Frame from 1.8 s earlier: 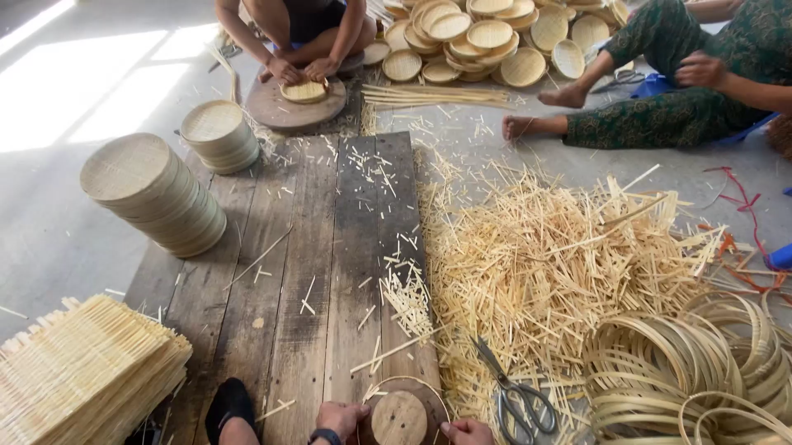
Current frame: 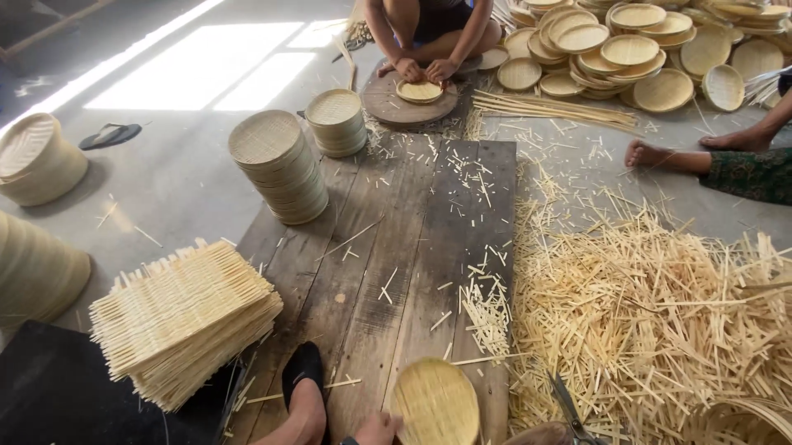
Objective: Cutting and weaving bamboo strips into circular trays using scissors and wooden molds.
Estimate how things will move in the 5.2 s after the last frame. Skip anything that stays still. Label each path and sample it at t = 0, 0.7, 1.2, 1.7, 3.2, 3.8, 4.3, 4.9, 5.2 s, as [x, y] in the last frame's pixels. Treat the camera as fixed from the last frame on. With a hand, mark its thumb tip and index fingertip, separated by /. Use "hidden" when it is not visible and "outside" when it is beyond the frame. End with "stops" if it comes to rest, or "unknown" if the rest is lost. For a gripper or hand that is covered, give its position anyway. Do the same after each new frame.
round woven bamboo tray: [434, 404] [414, 154] stops
woven bamboo mat: [177, 307] [177, 307] [177, 307] [192, 295] [449, 423] [435, 409] [463, 421] stops
thin bamboo hoop: hidden hidden hidden hidden hidden outside outside [523, 424] [497, 410]
left hand: [392, 409]/[386, 414] [441, 425]/[440, 415] [291, 318]/[290, 290] [214, 314]/[207, 302] outside outside [530, 406]/[541, 412] [508, 385]/outside [471, 371]/[479, 437]

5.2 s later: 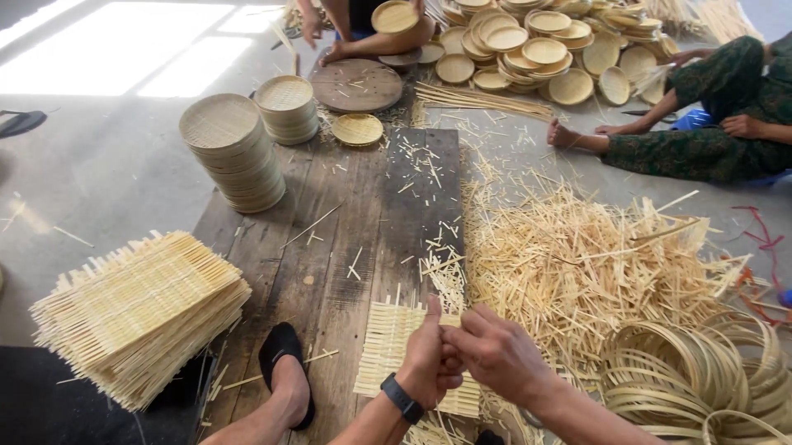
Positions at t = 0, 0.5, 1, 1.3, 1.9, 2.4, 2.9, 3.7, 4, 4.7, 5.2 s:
woven bamboo mat: [415, 356] [415, 356] [415, 356] [415, 356] [415, 356] [415, 356] [415, 356] [434, 320] [434, 316] [415, 331] [418, 334]
thin bamboo hoop: [449, 321] [458, 338] [432, 317] [429, 347] [421, 354] [421, 356] [421, 357] [432, 336] [431, 331] [414, 349] [417, 345]
left hand: [426, 297]/[436, 345] [407, 283]/[411, 300] [382, 287]/[389, 286] [389, 334]/[385, 326] [380, 348]/[376, 338] [381, 353]/[375, 345] [379, 353]/[374, 347] [413, 303]/[415, 303] [416, 295]/[414, 300] [407, 302]/[403, 310] [425, 314]/[409, 304]
right hand: [458, 344]/[456, 335] [516, 299]/[500, 315] [480, 322]/[477, 318] [465, 347]/[472, 342] [460, 352]/[466, 348] [460, 350]/[465, 346] [459, 354]/[465, 349] [390, 373]/[396, 337] [396, 357]/[398, 328] [424, 298]/[426, 304] [443, 303]/[442, 315]

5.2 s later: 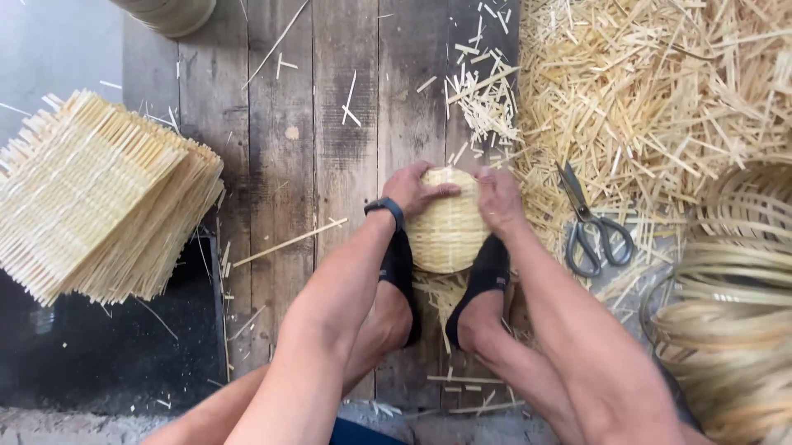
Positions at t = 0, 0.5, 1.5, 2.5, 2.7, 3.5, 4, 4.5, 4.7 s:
round wooden mold: hidden [461, 204] [472, 229] [483, 233] [483, 237] [483, 237] [481, 234] stops
woven bamboo mat: [445, 222] [474, 219] [473, 229] [481, 233] [480, 238] [479, 238] [478, 234] stops
thin bamboo hoop: [445, 222] [453, 225] [471, 229] [480, 232] [480, 238] [481, 239] [481, 237] stops
large metal scissors: [589, 222] [589, 222] [552, 252] [546, 230] [542, 226] [551, 229] [539, 224] [535, 220] [545, 225]
left hand: [457, 185]/[435, 167] [441, 248]/[451, 241] [495, 266]/[491, 201] [476, 270]/[504, 212] [479, 280]/[511, 222] [475, 268]/[498, 207] [496, 258]/[469, 198] [495, 261]/[473, 198] [490, 263]/[483, 197]
right hand: [483, 165]/[481, 178] [652, 260]/[650, 263] [546, 269]/[573, 255] [560, 240]/[582, 235] [553, 232]/[571, 232] [559, 240]/[587, 228] [540, 240]/[573, 225] [540, 232]/[570, 217] [570, 241]/[577, 238]

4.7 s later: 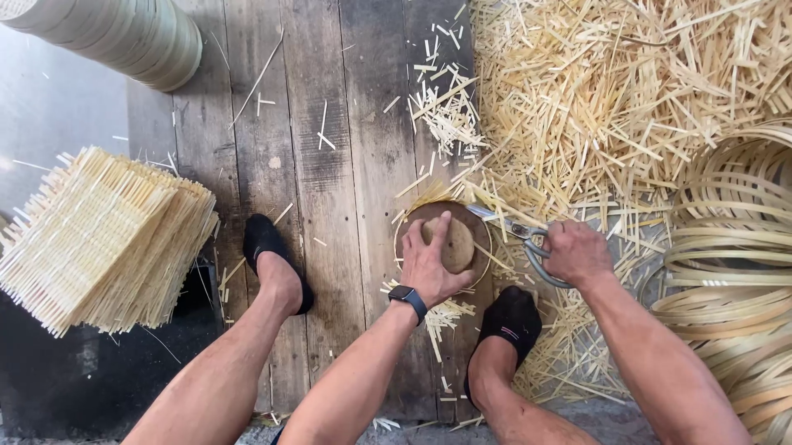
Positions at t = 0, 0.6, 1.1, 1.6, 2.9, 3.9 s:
round wooden mold: [445, 246] [445, 248] [448, 251] [446, 253] [442, 254] [452, 265]
woven bamboo mat: [444, 246] [444, 248] [446, 250] [445, 252] [440, 254] [453, 264]
thin bamboo hoop: [444, 247] [442, 248] [446, 250] [445, 252] [440, 254] [453, 264]
large metal scissors: [522, 232] [515, 231] [512, 230] [536, 234] [592, 189] [533, 229]
left hand: [462, 276]/[445, 213] [469, 269]/[443, 213] [468, 277]/[459, 221] [458, 286]/[468, 232] [455, 262]/[423, 221] [453, 211]/[453, 212]
right hand: [546, 246]/[554, 242] [519, 246]/[542, 224] [513, 243]/[541, 229] [534, 253]/[562, 235] [571, 203]/[601, 220] [493, 254]/[496, 251]

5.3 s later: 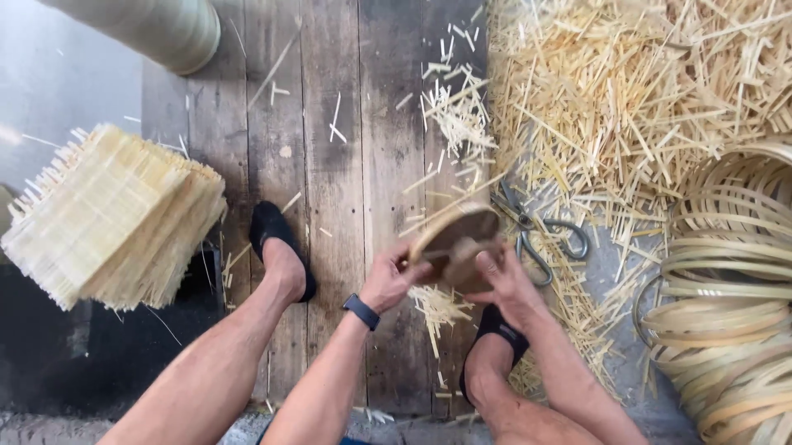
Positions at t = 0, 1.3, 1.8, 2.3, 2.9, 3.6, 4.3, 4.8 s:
round wooden mold: [458, 247] hidden [464, 245] [438, 239] [442, 241] [445, 242] hidden hidden
woven bamboo mat: [452, 235] [399, 155] outside stops
thin bamboo hoop: [452, 235] [399, 155] outside stops
woven bamboo mat: [93, 213] [93, 213] [93, 213] [93, 220] [91, 230] outside [430, 244] [426, 247]
left hand: [425, 263]/[422, 256] [358, 191]/[370, 191] [429, 239]/[430, 238] [138, 217]/[128, 209] [170, 253]/[182, 230] [7, 168]/[10, 174] [379, 242]/[350, 229] [395, 259]/[371, 257]

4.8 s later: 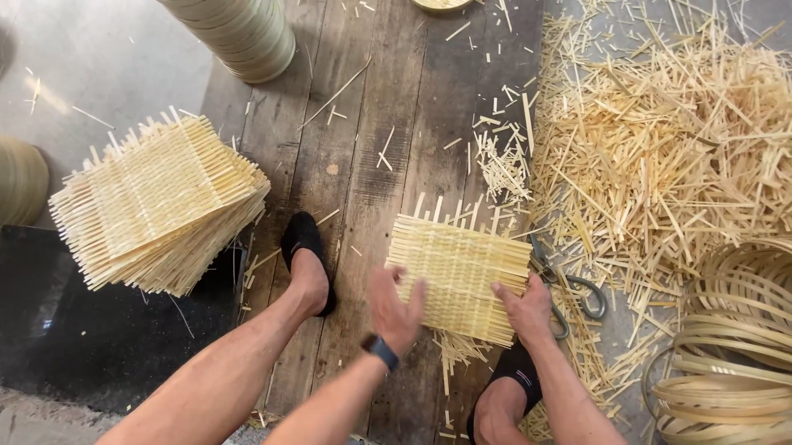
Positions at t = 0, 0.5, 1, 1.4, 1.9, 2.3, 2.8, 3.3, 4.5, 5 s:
thin bamboo hoop: hidden outside outside [685, 379] [505, 389] [480, 314] [483, 303] [476, 280] [451, 279] [453, 279]
left hand: [424, 280]/[400, 274] [434, 319]/[435, 321] [439, 319]/[442, 325] [614, 336]/[621, 317] [504, 287]/[515, 313] [467, 234]/[467, 304] [422, 208]/[422, 234] [412, 206]/[410, 233] [408, 256]/[402, 249] [409, 264]/[403, 257]
right hand: [495, 285]/[508, 275] [500, 286]/[520, 271] outside [657, 376]/[660, 371] [521, 353]/[524, 338] [505, 305]/[503, 313] [592, 249]/[559, 262] [559, 238]/[559, 269] [499, 275]/[506, 273] [504, 275]/[510, 272]

